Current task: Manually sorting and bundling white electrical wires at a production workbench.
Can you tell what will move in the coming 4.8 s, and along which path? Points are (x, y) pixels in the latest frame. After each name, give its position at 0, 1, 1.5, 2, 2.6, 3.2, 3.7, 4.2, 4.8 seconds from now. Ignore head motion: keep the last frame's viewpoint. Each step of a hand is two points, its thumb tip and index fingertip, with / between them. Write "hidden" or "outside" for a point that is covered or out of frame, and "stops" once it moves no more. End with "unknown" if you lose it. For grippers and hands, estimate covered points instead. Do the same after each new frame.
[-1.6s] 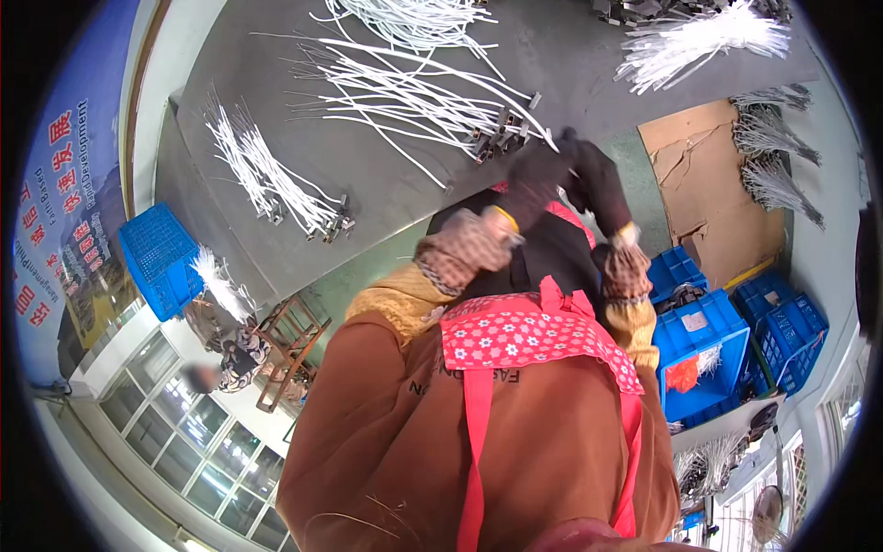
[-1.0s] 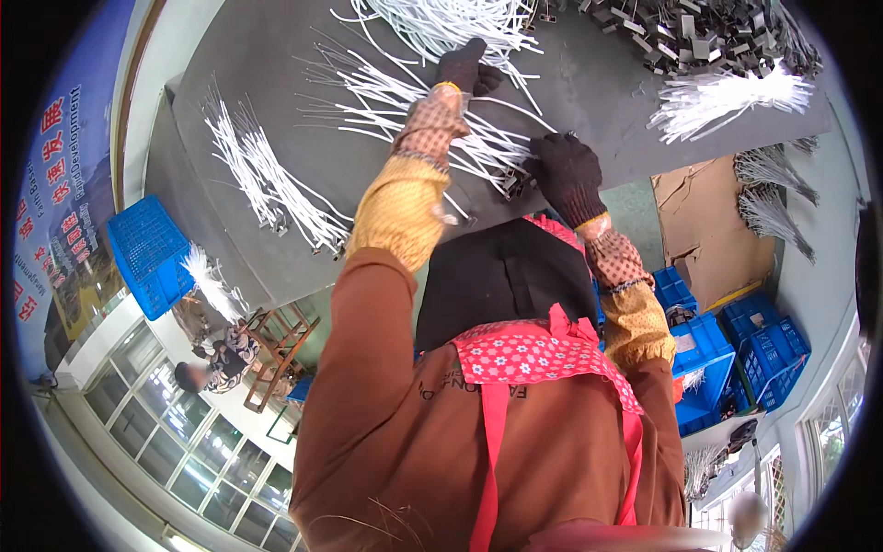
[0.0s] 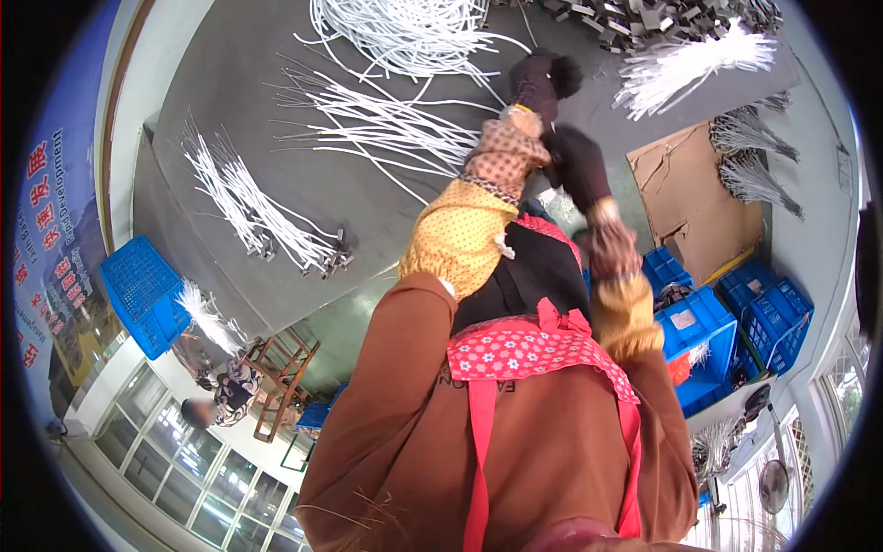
bundle of white sleeved wires: (397, 127) (397, 127) (397, 127) (419, 134) (334, 112) (261, 129) (254, 151) stops
white sleeve tube: (490, 37) (482, 48) (435, 108) (454, 95) hidden hidden hidden hidden hidden
thin wire with metal clip: (531, 39) (610, 201) (515, 168) hidden hidden hidden hidden hidden hidden
white sleeve tube: hidden hidden hidden hidden hidden hidden hidden (231, 124) (343, 74)
left hand: (551, 64)/(549, 63) (526, 67)/(547, 71) (512, 153)/(525, 152) (427, 185)/(422, 186) (396, 122)/(403, 138) (291, 142)/(269, 147) (465, 44)/(482, 63) (290, 169)/(303, 161) (396, 109)/(409, 104)
right hand: (544, 145)/(547, 137) (646, 304)/(638, 304) (527, 176)/(517, 159) (534, 152)/(544, 147) (408, 129)/(415, 119) (369, 140)/(370, 133) (529, 110)/(532, 103) (440, 35)/(437, 25) (556, 75)/(570, 78)

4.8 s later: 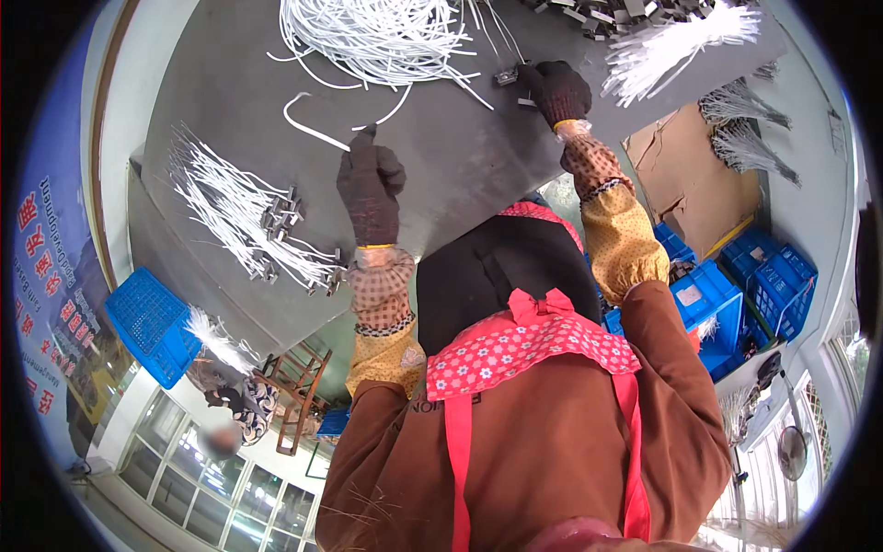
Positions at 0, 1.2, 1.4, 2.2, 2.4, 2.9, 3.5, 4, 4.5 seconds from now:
white sleeve tube: (304, 128) (462, 62) (447, 57) (345, 120) (385, 155) (364, 151) (385, 155) stops
thin wire with metal clip: (508, 34) (589, 193) (595, 189) (511, 194) (483, 175) hidden hidden hidden hidden
white sleeve tube: hidden hidden hidden hidden hidden hidden (317, 125) (444, 69) (385, 59)
thin wire with metal clip: hidden hidden hidden (491, 54) (491, 54) (491, 54) (483, 50) (575, 163) (604, 182)
left hand: (368, 138)/(380, 129) (495, 72)/(506, 72) (467, 56)/(484, 59) (426, 141)/(431, 133) (506, 191)/(494, 170) (431, 37)/(447, 54) (429, 197)/(467, 177) (491, 67)/(508, 69) (435, 46)/(451, 43)
right hand: (522, 70)/(537, 69) (642, 298)/(637, 287) (659, 291)/(653, 279) (596, 255)/(583, 247) (496, 176)/(487, 180) (473, 176)/(483, 152) (494, 80)/(500, 74) (612, 259)/(607, 257) (652, 276)/(644, 272)

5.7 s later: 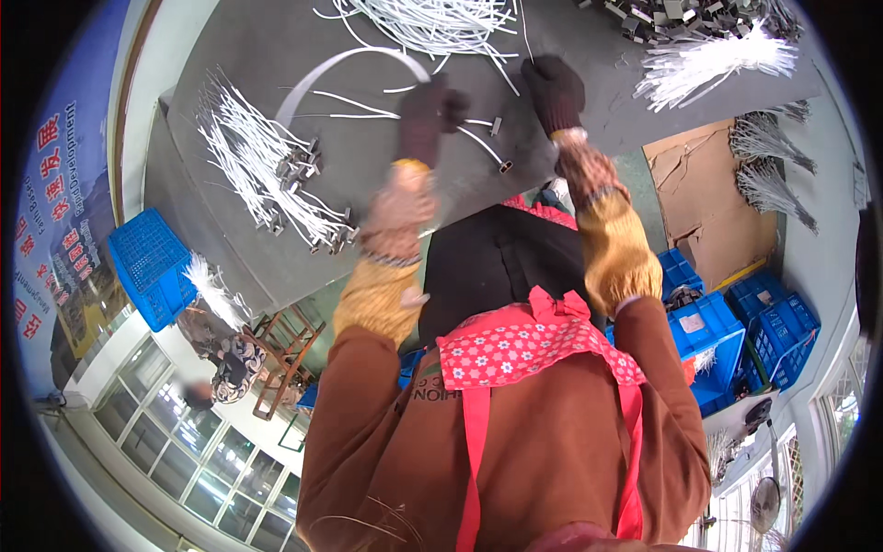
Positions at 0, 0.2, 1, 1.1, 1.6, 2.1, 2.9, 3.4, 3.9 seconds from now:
white sleeve tube: (345, 54) (462, 60) (406, 60) (403, 59) (421, 68) (378, 129) (410, 84) (328, 72) (372, 72)
thin wire with metal clip: (524, 30) (559, 109) (629, 180) (629, 181) (614, 171) (564, 96) (529, 172) (509, 154) hidden
left hand: (444, 78)/(458, 77) (550, 67)/(560, 68) (510, 20)/(517, 22) (511, 21)/(517, 23) (495, 37)/(510, 41) (474, 102)/(480, 84) (440, 75)/(450, 81) (446, 96)/(464, 94) (444, 46)/(444, 53)
right hand: (530, 69)/(536, 65) (562, 154)/(558, 156) (662, 296)/(654, 285) (662, 297)/(653, 287) (642, 301)/(630, 292) (579, 199)/(561, 189) (596, 245)/(604, 250) (573, 200)/(562, 193) (488, 126)/(492, 116)

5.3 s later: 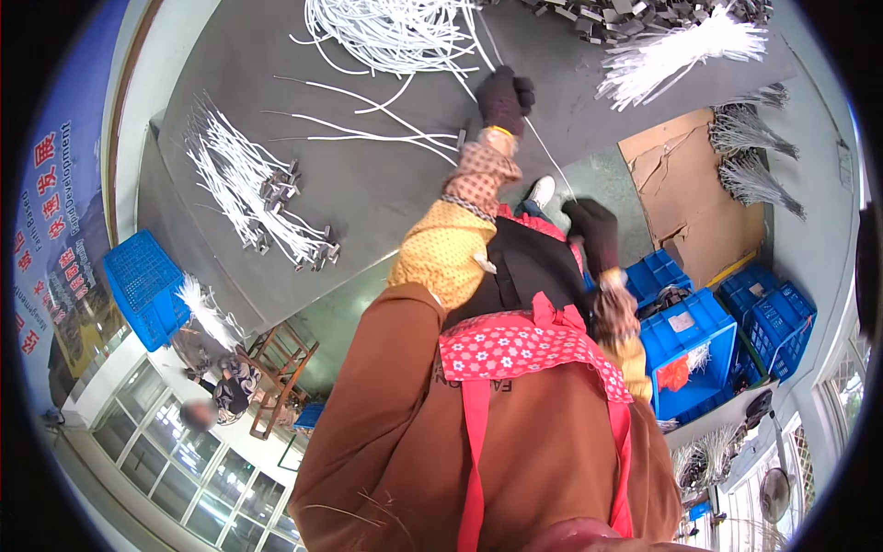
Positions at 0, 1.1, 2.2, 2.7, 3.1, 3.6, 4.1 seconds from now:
white sleeve tube: (473, 34) (431, 39) (384, 106) (384, 106) (384, 106) hidden hidden
thin wire with metal clip: (542, 145) (566, 165) hidden hidden hidden hidden hidden
white sleeve tube: hidden hidden hidden (454, 52) (521, 15) (542, 36) (545, 50)
thin wire with metal clip: hidden hidden hidden (600, 32) (593, 130) (622, 199) (625, 198)
left hand: (511, 66)/(523, 74) (475, 46)/(487, 51) (447, 44)/(456, 54) (461, 72)/(472, 88) (590, 38)/(596, 39) (555, 30)/(575, 45) (564, 58)/(584, 70)
right hand: (569, 199)/(563, 200) (622, 284)/(615, 274) (569, 64)/(600, 50) (607, 41)/(622, 43) (608, 192)/(611, 193) (651, 327)/(651, 327) (653, 331)/(651, 336)

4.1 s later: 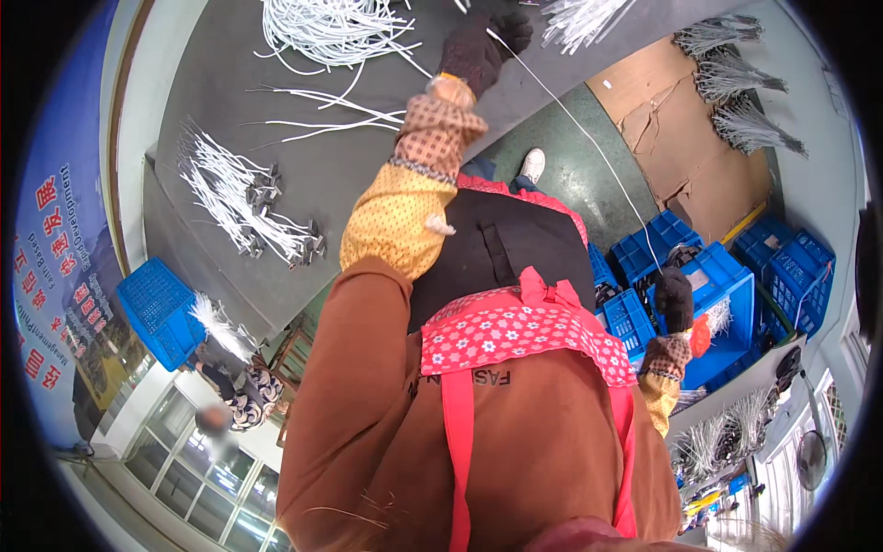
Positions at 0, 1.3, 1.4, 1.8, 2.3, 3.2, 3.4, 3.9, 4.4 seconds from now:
white sleeve tube: (459, 6) (310, 93) (342, 90) (342, 90) (342, 90) hidden hidden hidden hidden
thin wire with metal clip: (590, 138) (444, 129) hidden hidden hidden hidden hidden hidden hidden
white sleeve tube: hidden hidden (439, 3) (393, 63) (216, 68) (445, 6) (448, 17) (456, 37) (379, 79)
thin wire with metal clip: hidden hidden hidden hidden outside (590, 120) (599, 152) (593, 163) (462, 136)
left hand: (484, 10)/(511, 17) outside (410, 7)/(423, 8) (413, 64)/(427, 59) (253, 128)/(242, 109) outside/(536, 4) (508, 6)/(525, 13) (490, 39)/(509, 40) (467, 145)/(463, 125)
right hand: (659, 285)/(657, 290) (449, 137)/(451, 114) (464, 129)/(470, 103) (442, 88)/(446, 74) (527, 3)/outside (616, 231)/(614, 227) (650, 301)/(651, 311) (662, 297)/(663, 307) (468, 119)/(464, 113)

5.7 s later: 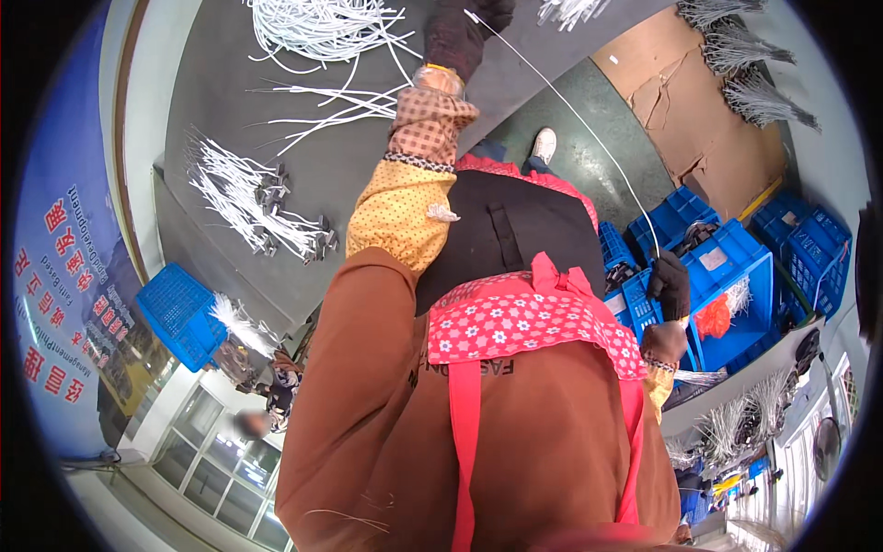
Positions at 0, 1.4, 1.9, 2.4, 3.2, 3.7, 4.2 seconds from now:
white sleeve tube: (393, 48) (383, 108) (352, 98) (352, 98) hidden hidden hidden
thin wire with metal clip: (586, 127) (425, 106) hidden hidden hidden hidden hidden
white sleeve tube: hidden hidden (401, 0) outside (400, 11) (381, 77) (389, 102)
thin wire with metal clip: hidden hidden outside (560, 91) (583, 135) (489, 119) (443, 102)
left hand: outside (367, 18)/(357, 19) (451, 46)/(454, 54) outside (459, 13)/(484, 17) (474, 110)/(479, 96) (389, 99)/(375, 86)
right hand: (660, 258)/(650, 250) (437, 115)/(438, 96) outside (608, 211)/(608, 207) (657, 260)/(647, 261) (507, 136)/(496, 134) (433, 115)/(440, 93)

